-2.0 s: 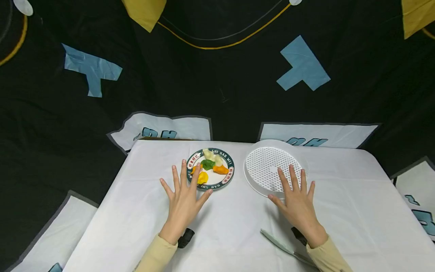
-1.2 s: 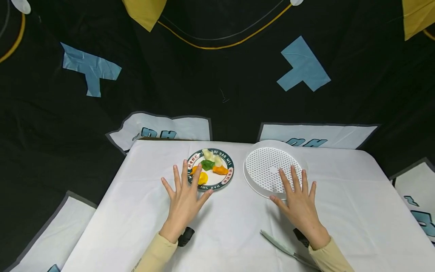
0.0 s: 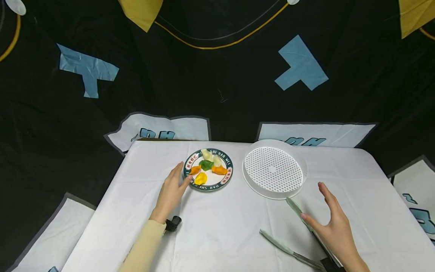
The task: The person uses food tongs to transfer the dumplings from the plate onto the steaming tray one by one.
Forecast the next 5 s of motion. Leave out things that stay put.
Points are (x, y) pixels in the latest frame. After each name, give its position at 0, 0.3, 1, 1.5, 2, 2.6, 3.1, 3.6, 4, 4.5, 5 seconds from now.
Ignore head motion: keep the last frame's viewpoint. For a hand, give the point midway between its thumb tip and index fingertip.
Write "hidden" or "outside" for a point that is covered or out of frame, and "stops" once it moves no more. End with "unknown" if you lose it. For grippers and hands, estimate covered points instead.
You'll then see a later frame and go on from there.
green-tipped metal tongs: (302, 241) (302, 241) (302, 241) (302, 241) (300, 239) (300, 241) (285, 230) (260, 209) (245, 201) (230, 192) (222, 187)
right hand: (303, 197) (307, 213) (311, 236) (310, 240) (306, 240) (303, 245) (286, 232) (265, 213) (250, 205) (233, 196) (225, 189)

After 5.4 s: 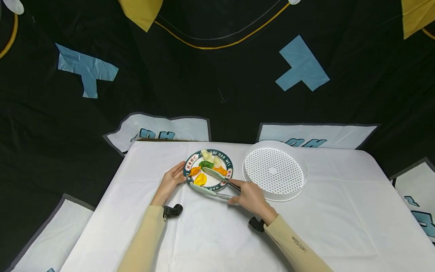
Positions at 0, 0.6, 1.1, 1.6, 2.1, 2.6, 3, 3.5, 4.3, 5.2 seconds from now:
green-tipped metal tongs: (220, 187) (219, 187) (218, 186) (223, 180) (235, 170) (254, 165) (273, 161) (279, 163) (278, 164) (244, 168)
yellow dumpling: (200, 180) (200, 180) (200, 179) (205, 173) (217, 163) (233, 156) (253, 150) (263, 152) (264, 158) (263, 159)
right hand: (223, 190) (221, 189) (221, 189) (226, 184) (241, 176) (258, 169) (276, 165) (282, 167) (280, 168) (247, 173)

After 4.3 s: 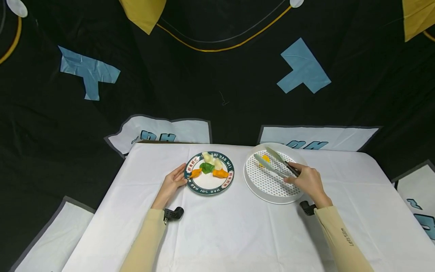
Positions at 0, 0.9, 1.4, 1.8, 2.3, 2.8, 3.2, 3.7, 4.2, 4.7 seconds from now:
green-tipped metal tongs: (279, 166) (245, 170) (222, 180) (218, 184) (214, 184) (213, 183) (217, 182) (227, 175) (254, 170) (285, 165)
orange dumpling: (196, 173) (196, 173) (196, 173) (196, 173) (196, 173) (196, 173) (198, 172) (206, 166) (235, 157) (270, 153)
right hand: (281, 170) (249, 175) (224, 183) (218, 186) (214, 186) (214, 185) (218, 184) (229, 179) (257, 175) (287, 173)

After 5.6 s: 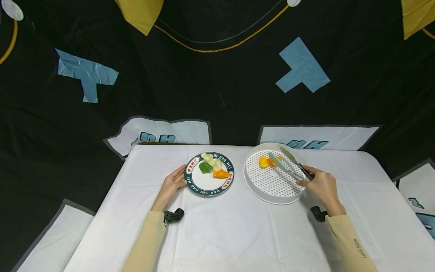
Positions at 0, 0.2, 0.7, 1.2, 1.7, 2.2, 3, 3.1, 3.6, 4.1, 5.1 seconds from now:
green-tipped metal tongs: (294, 167) (293, 167) (279, 166) (251, 177) (224, 182) (220, 178) (216, 175) (216, 175) (220, 173) (234, 172) (284, 170)
green dumpling: (206, 168) (206, 168) (206, 168) (206, 168) (206, 168) (206, 168) (205, 169) (205, 168) (204, 166) (216, 164) (265, 161)
right hand: (295, 173) (294, 173) (281, 171) (254, 179) (227, 185) (221, 180) (220, 178) (220, 178) (224, 178) (237, 176) (286, 174)

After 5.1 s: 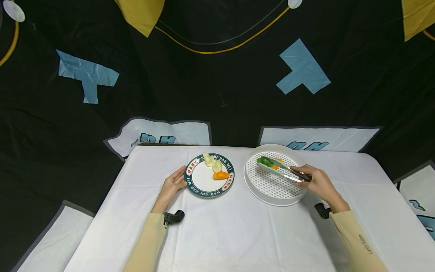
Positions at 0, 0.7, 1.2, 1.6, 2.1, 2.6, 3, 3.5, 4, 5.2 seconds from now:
green-tipped metal tongs: (285, 172) (281, 174) (270, 170) (247, 169) (238, 167) (236, 167) (235, 166) (235, 167) (232, 168) (233, 170)
green dumpling: (265, 162) (257, 172) stops
white dumpling: (217, 166) (217, 166) (217, 166) (217, 166) (217, 166) (217, 166) (217, 166) (215, 169) (214, 167) (210, 173)
right hand: (286, 176) (282, 177) (271, 173) (251, 172) (241, 168) (238, 167) (238, 167) (237, 168) (233, 168) (235, 171)

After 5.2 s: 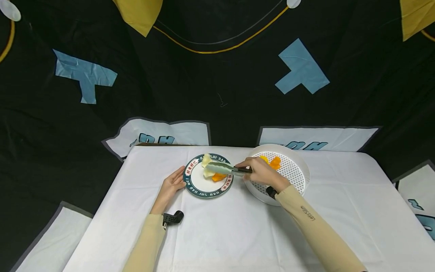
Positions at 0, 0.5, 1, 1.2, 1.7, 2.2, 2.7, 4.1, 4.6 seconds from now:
green-tipped metal tongs: (232, 170) (232, 175) (227, 175) (227, 175) (237, 169) (264, 166) (289, 172) (266, 172) (246, 175)
white dumpling: (209, 173) (212, 174) (211, 174) (211, 174) (217, 165) (241, 159) (269, 163) (271, 174) hidden
right hand: (234, 171) (235, 174) (230, 176) (231, 175) (240, 171) (264, 168) (291, 176) (269, 174) (248, 177)

